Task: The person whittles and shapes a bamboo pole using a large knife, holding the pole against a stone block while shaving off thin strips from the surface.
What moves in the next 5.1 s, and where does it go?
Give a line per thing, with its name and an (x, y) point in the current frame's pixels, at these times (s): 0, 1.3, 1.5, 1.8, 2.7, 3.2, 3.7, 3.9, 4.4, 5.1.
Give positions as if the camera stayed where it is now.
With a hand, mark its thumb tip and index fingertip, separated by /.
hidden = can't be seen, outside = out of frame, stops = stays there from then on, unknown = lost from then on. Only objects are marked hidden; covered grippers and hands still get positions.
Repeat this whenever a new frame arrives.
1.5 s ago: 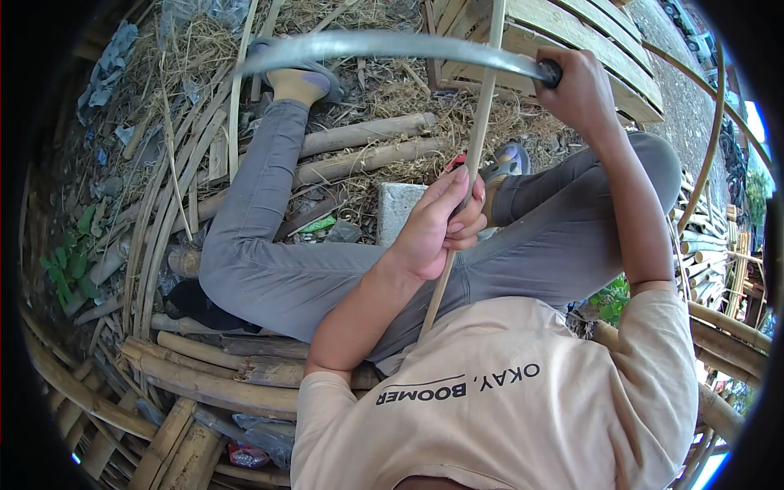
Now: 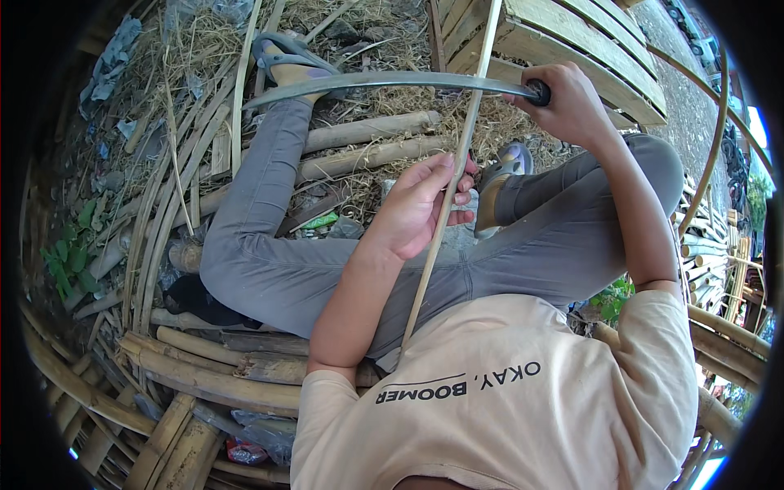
thin bamboo strip: (461, 162) (453, 152) (458, 150) (462, 160) (457, 153) (455, 147) (462, 154) (471, 154) (462, 161) (459, 161)
large knife with black handle: (404, 80) (392, 83) (462, 11) (398, 86) (394, 70) (516, 2) (404, 50) (441, 4) (408, 83) (427, 83)
left hand: (450, 155)/(473, 166) (449, 160)/(462, 173) (453, 160)/(468, 173) (455, 164)/(473, 176) (448, 160)/(467, 172) (449, 151)/(467, 166) (460, 167)/(470, 180) (465, 168)/(473, 182) (462, 166)/(470, 177) (457, 164)/(466, 177)
right hand: (512, 96)/(531, 93) (519, 94)/(516, 81) (539, 64)/(539, 59) (522, 91)/(521, 81) (522, 86)/(518, 75) (537, 48)/(548, 52) (532, 71)/(532, 63) (549, 58)/(550, 48) (531, 97)/(529, 86) (533, 100)/(536, 93)

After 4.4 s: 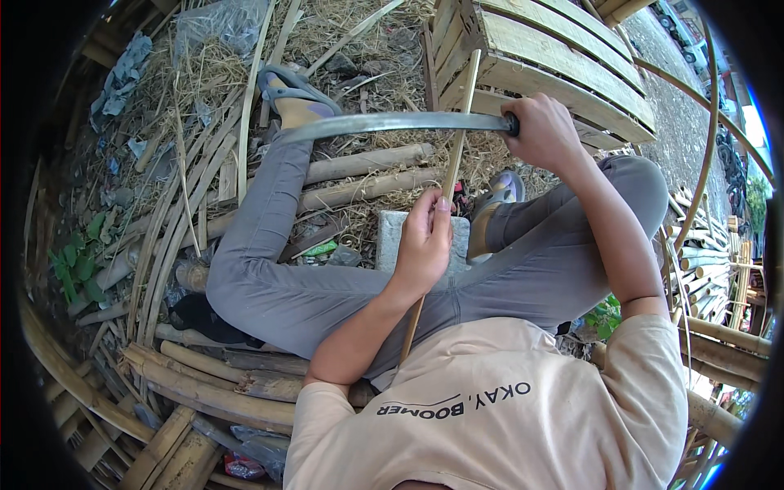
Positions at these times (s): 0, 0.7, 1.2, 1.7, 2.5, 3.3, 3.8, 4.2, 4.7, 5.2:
large knife with black handle: (398, 120) (416, 120) (402, 109) (475, 33) (427, 54) (398, 139) (413, 83) (492, 36) (385, 124) (427, 43)
right hand: (513, 128)/(511, 118) (515, 131)/(518, 124) (519, 121)/(514, 104) (529, 85)/(544, 90) (514, 98)/(531, 100) (507, 130)/(506, 121) (532, 98)/(529, 88) (531, 78)/(546, 89) (502, 129)/(502, 118) (524, 90)/(527, 80)

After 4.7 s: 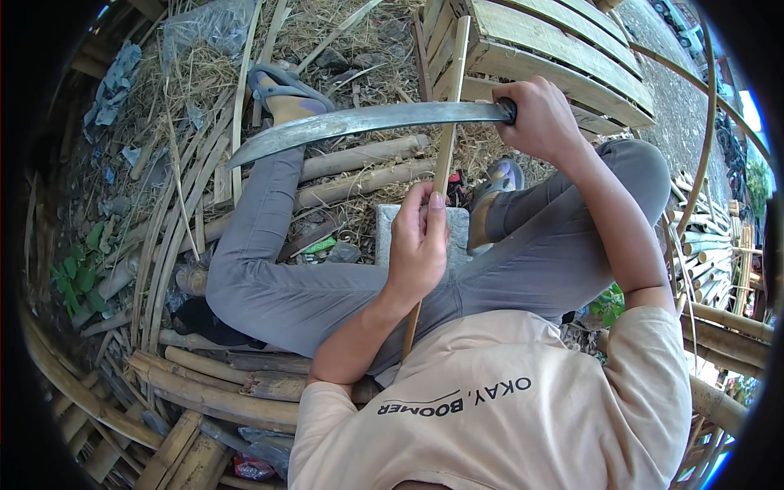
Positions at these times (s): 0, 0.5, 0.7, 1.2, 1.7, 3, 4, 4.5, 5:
thin bamboo strip: (442, 178) (442, 177) (443, 178) (443, 178) (447, 176) (448, 181) (449, 183) (458, 184) (446, 184)
large knife with black handle: (377, 116) (417, 32) (444, 25) (377, 113) (418, 29) (485, 33) (430, 26) (548, 23) (387, 106)
left hand: (440, 194)/(450, 202) (439, 195)/(450, 203) (441, 192)/(452, 199) (435, 190)/(453, 200) (439, 192)/(458, 204) (445, 194)/(457, 200) (448, 198)/(455, 200) (457, 197)/(465, 201) (447, 195)/(453, 196)
right hand: (498, 116)/(498, 104) (519, 76)/(521, 66) (522, 78)/(528, 73) (499, 115)/(496, 99) (522, 72)/(525, 64) (529, 73)/(534, 71) (534, 67)/(533, 54) (558, 50)/(569, 52) (509, 113)/(505, 95)

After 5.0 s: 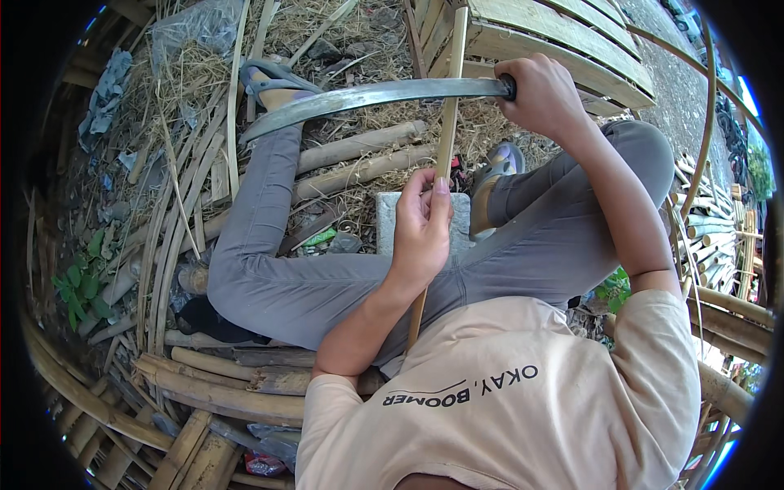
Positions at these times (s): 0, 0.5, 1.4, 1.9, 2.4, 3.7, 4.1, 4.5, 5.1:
large knife with black handle: (380, 93) (467, 10) (373, 98) (386, 69) (419, 8) (428, 10) (500, 2) (540, 3) (419, 26)
right hand: (505, 94)/(501, 76) (533, 46)/(535, 38) (499, 92)/(493, 76) (511, 67)/(504, 51) (537, 42)/(537, 27) (533, 52)/(543, 43) (545, 34)/(556, 29) (555, 34)/(570, 42) (520, 61)/(539, 60)

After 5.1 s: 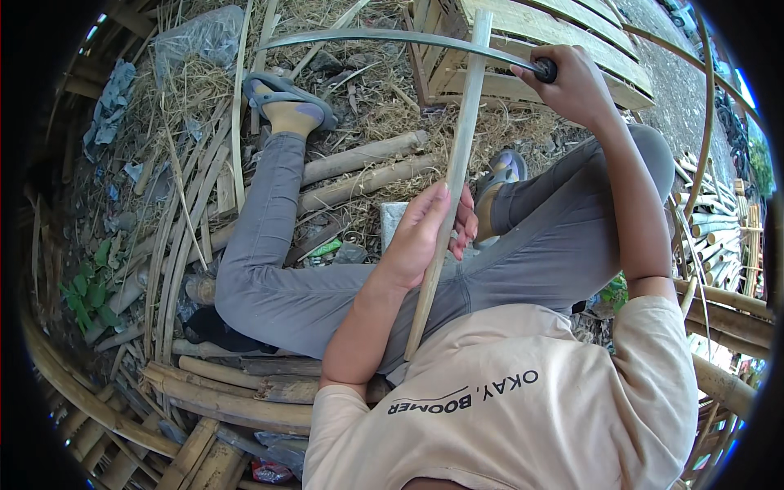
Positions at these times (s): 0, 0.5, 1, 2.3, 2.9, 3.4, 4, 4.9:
thin bamboo strip: (456, 181) (448, 184) (452, 171) (456, 171) (446, 166) (449, 164) (439, 166) (441, 173)
large knife with black handle: (416, 37) (400, 79) (377, 91) (427, 2) (391, 92) (505, 10) (483, 13) (420, 35)
left hand: (445, 185)/(470, 199) (440, 183)/(465, 198) (435, 184)/(462, 195) (439, 186)/(461, 203) (433, 188)/(447, 203) (434, 197)/(444, 223) (430, 190)/(441, 207) (431, 181)/(448, 183)
right hand: (516, 68)/(536, 67) (503, 89)/(521, 83) (499, 91)/(510, 82) (551, 41)/(553, 22) (519, 76)/(515, 62) (534, 41)/(550, 47) (534, 50)/(551, 57) (521, 69)/(540, 70)

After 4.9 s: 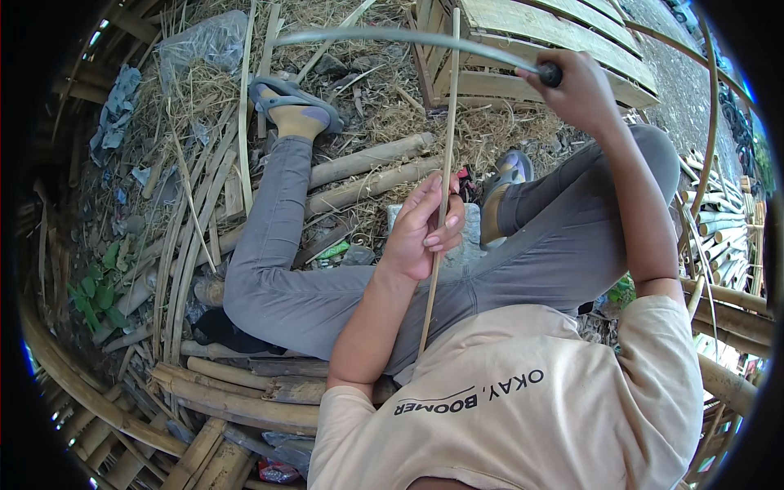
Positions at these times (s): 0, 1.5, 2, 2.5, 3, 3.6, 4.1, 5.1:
thin bamboo strip: (446, 175) (436, 179) (429, 175) (431, 175) (431, 174) (433, 181) (431, 178) (416, 178)
large knife with black handle: (423, 38) (388, 66) (352, 143) (368, 160) (356, 102) (371, 141) (378, 70) (354, 133)
left hand: (436, 184)/(454, 186) (427, 182)/(446, 183) (419, 180)/(437, 183) (419, 180)/(440, 186) (421, 177)/(443, 182) (426, 180)/(448, 188) (419, 176)/(444, 184) (408, 174)/(428, 175)
right hand: (524, 70)/(543, 70) (501, 86)/(504, 79) (473, 136)/(476, 127) (482, 123)/(477, 112) (485, 111)/(484, 102) (482, 112)/(477, 101) (497, 93)/(514, 74) (469, 141)/(483, 130)

